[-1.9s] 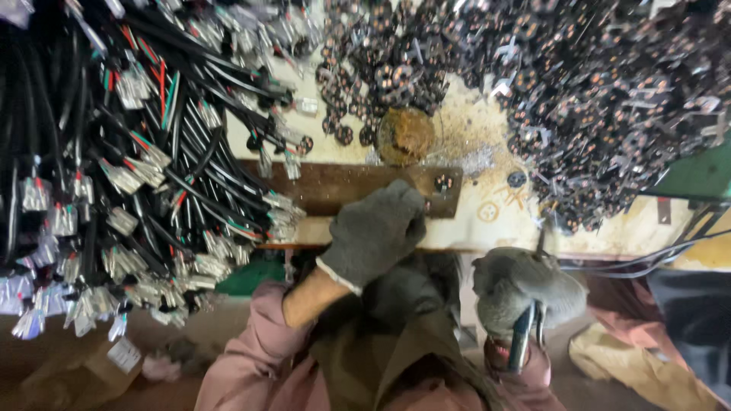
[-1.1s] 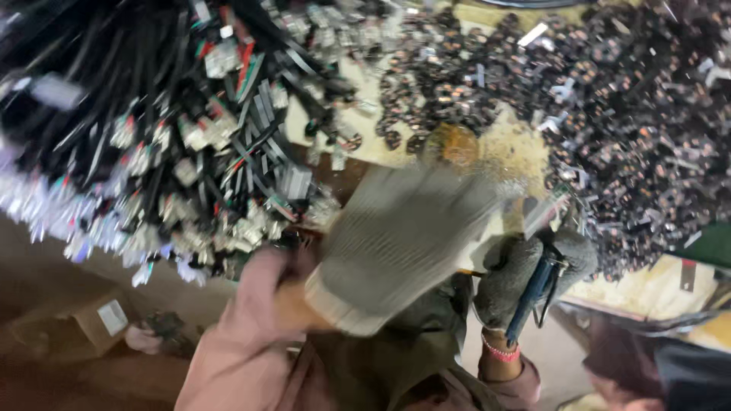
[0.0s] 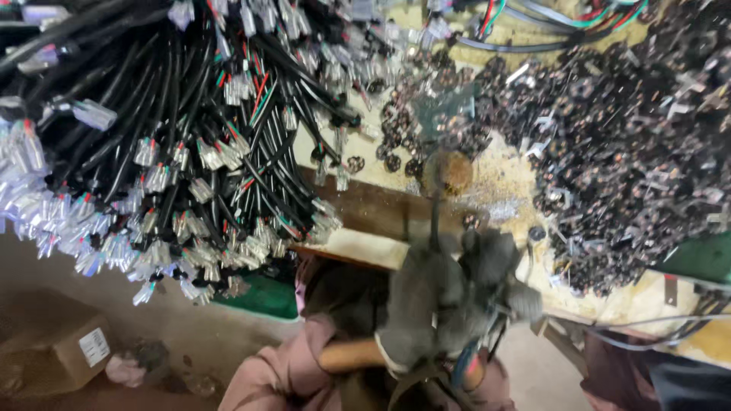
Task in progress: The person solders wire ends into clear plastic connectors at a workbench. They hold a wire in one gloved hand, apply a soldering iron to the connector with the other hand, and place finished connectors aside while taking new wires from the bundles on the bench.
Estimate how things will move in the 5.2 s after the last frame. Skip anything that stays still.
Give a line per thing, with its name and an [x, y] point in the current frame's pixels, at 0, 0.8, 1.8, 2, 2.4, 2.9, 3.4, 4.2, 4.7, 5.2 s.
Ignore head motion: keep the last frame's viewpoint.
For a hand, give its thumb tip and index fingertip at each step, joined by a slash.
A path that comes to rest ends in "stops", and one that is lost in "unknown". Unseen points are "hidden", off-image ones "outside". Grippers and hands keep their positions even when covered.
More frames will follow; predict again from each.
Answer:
soldering iron with blue handle: [491, 320] [494, 310] [495, 306] [474, 306] [487, 316] [498, 309] [506, 305] [502, 298] [472, 279] [470, 320]
black cable with clear connectors: [435, 223] [426, 258] [430, 270] [426, 264] [431, 276] [434, 281] [447, 283] [419, 211] [425, 234] [427, 241]
round black contact disc with metal tab: [471, 220] [471, 220] [471, 220] [471, 220] [471, 220] [471, 220] [471, 220] [463, 234] [438, 227] [436, 229]
left hand: [446, 269]/[452, 247] [418, 263]/[420, 254] [417, 282]/[420, 267] [413, 270]/[413, 259] [418, 282]/[422, 268] [423, 285]/[426, 278] [439, 284]/[438, 275] [420, 210]/[412, 205] [425, 244]/[419, 237] [425, 249]/[420, 243]
right hand: [453, 269]/[469, 256] [454, 283]/[487, 268] [433, 281]/[441, 273] [428, 273]/[441, 269] [436, 275]/[447, 266] [448, 292]/[479, 278] [458, 285]/[493, 273] [469, 258]/[500, 261] [435, 263]/[461, 248] [449, 306]/[463, 291]

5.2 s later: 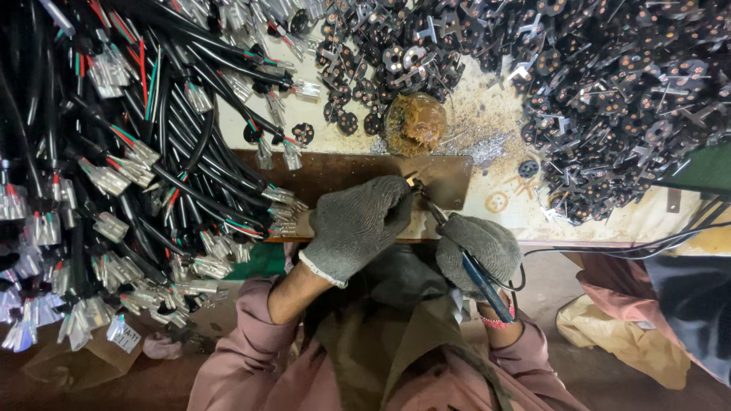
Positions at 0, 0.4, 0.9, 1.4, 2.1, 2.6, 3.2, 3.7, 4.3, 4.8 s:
soldering iron with blue handle: [466, 256] [457, 259] [461, 255] [462, 256] [464, 253] [460, 255] [507, 248] [490, 234] [448, 271] [482, 241]
black cable with clear connectors: [409, 192] hidden hidden hidden hidden hidden hidden hidden hidden [415, 211]
left hand: [408, 201]/[401, 195] [412, 205]/[404, 197] [411, 205]/[407, 196] [411, 210]/[407, 197] [411, 209]/[406, 197] [411, 219]/[406, 200] [400, 210]/[400, 193] [413, 214]/[407, 203] [419, 199]/[410, 189] [407, 225]/[411, 209]
right hand: [444, 245]/[455, 229] [432, 253]/[445, 234] [433, 247]/[443, 227] [437, 247]/[446, 226] [436, 239]/[448, 223] [436, 247]/[447, 229] [498, 223]/[493, 221] [472, 222]/[470, 207] [417, 241]/[424, 230] [426, 217]/[446, 207]

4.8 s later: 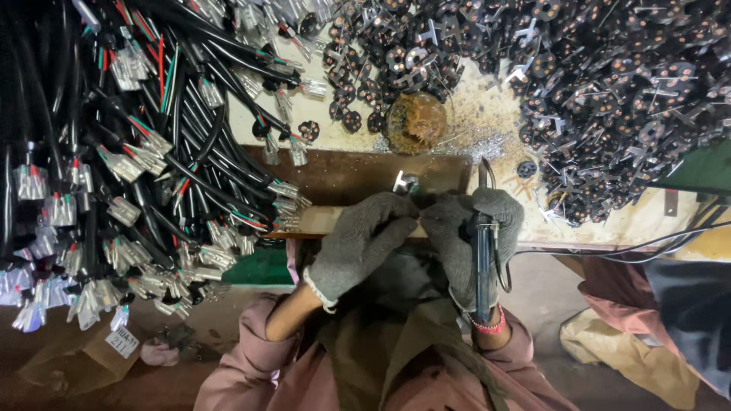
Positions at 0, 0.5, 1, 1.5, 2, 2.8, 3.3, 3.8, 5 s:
soldering iron with blue handle: [482, 242] [482, 241] [494, 241] [476, 270] [492, 249] [500, 249] [458, 244] [463, 241] [468, 264]
black cable with clear connectors: [416, 212] [422, 221] [427, 220] [424, 229] [430, 227] [397, 115] [423, 234] [424, 204] hidden
round black contact disc with metal tab: [407, 183] [417, 190] [425, 194] [423, 195] [421, 197] [419, 201] [418, 203] [424, 192] [425, 197]
left hand: [408, 226]/[412, 210] [410, 226]/[410, 213] [418, 226]/[420, 221] [412, 238]/[412, 232] [419, 234]/[421, 222] [392, 130]/[386, 122] [409, 235]/[407, 227] [413, 213]/[413, 197] [414, 202]/[411, 192]
right hand: [427, 219]/[446, 208] [436, 229]/[469, 206] [442, 225]/[480, 206] [445, 245]/[454, 247] [444, 228]/[480, 211] [465, 209]/[493, 212] [428, 232]/[441, 212] [434, 210]/[437, 189] [443, 247]/[453, 229]

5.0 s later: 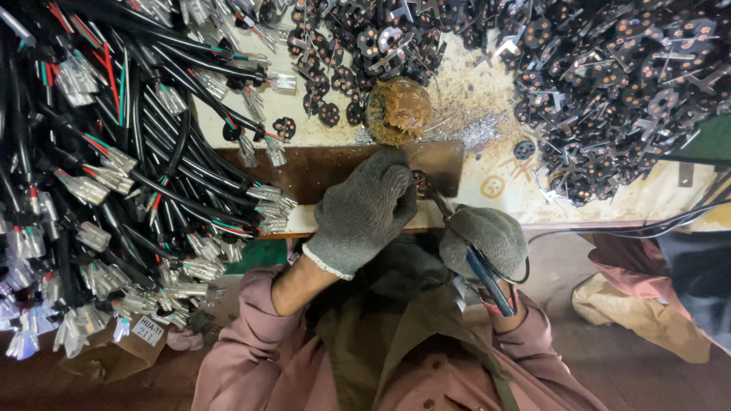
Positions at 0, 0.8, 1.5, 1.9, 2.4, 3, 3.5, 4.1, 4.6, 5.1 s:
soldering iron with blue handle: [468, 249] [469, 247] [453, 249] [458, 244] [459, 249] [459, 242] [504, 277] [514, 194] [461, 211] [484, 200]
round black contact disc with metal tab: [419, 183] [418, 180] [420, 180] [420, 176] [419, 180] [420, 175] [387, 179] [396, 173] [398, 175] [401, 180]
left hand: [407, 189]/[404, 179] [412, 197]/[413, 179] [413, 202]/[409, 183] [413, 195]/[409, 178] [413, 196]/[408, 182] [412, 193]/[407, 175] [385, 188]/[379, 181] [392, 182]/[385, 177] [397, 180]/[388, 174] [397, 189]/[391, 183]
right hand: [442, 232]/[450, 214] [439, 231]/[451, 215] [431, 241]/[441, 225] [429, 237]/[443, 220] [439, 243]/[449, 223] [438, 228]/[449, 216] [457, 222]/[472, 213] [477, 155]/[490, 153] [421, 175]/[449, 162] [438, 178]/[463, 154]

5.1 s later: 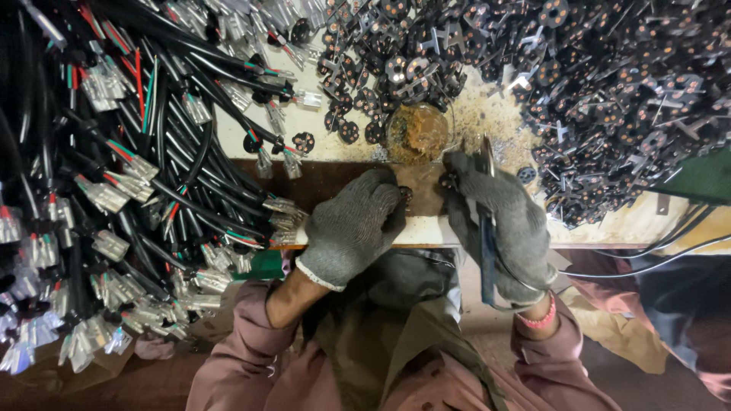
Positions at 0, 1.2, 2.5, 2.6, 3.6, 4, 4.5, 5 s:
soldering iron with blue handle: [487, 219] [531, 280] [509, 220] [507, 217] [530, 256] [533, 264] [531, 292] [482, 246]
black cable with clear connectors: hidden hidden hidden hidden [426, 258] [448, 261] [405, 214] [423, 228]
left hand: [400, 204]/[395, 198] [410, 205]/[405, 198] [311, 205]/[302, 172] [254, 183]/[237, 152] [408, 241]/[416, 225] [386, 276]/[393, 264] [395, 231]/[395, 221] [404, 240]/[403, 223]
right hand: [442, 196]/[469, 176] [469, 243]/[504, 218] [486, 189]/[496, 179] [486, 191]/[509, 178] [534, 219]/[510, 220] [503, 237]/[508, 227] [484, 240]/[507, 226] [427, 234]/[450, 219]

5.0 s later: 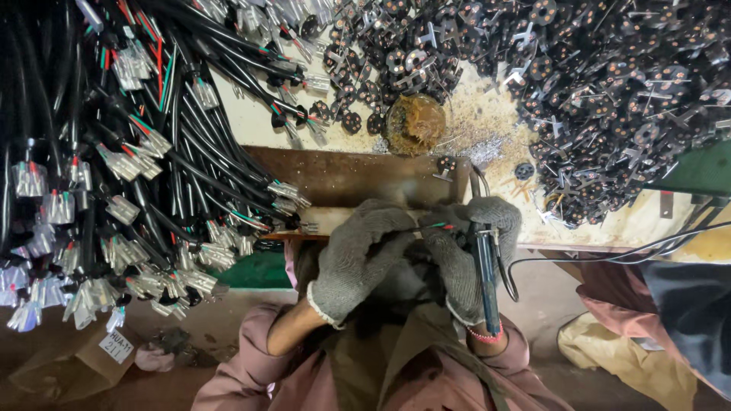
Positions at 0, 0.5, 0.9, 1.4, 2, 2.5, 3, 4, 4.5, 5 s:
soldering iron with blue handle: [484, 249] [477, 266] [482, 266] [492, 244] [486, 241] [491, 244] [484, 262] [459, 234] [469, 267] [458, 267]
black cable with clear connectors: [425, 228] [411, 223] [419, 257] [429, 236] [426, 234] [434, 235] [431, 246] [388, 201] [410, 195] hidden
round black contact disc with metal tab: [445, 166] [445, 166] [445, 166] [445, 166] [445, 166] [445, 166] [445, 166] [420, 189] stops
left hand: [405, 237]/[404, 220] [399, 235]/[402, 227] [407, 244]/[411, 244] [415, 250]/[415, 236] [419, 244]/[415, 230] [424, 245]/[421, 235] [415, 226]/[408, 215] [383, 200]/[379, 193] [406, 211]/[405, 194] [415, 212]/[404, 207]
right hand: [429, 237]/[452, 222] [437, 249]/[464, 226] [435, 239]/[440, 223] [439, 246]/[446, 223] [437, 239]/[447, 220] [437, 249]/[451, 227] [446, 217]/[463, 222] [428, 209]/[441, 199] [451, 259]/[461, 239] [435, 252]/[445, 238]

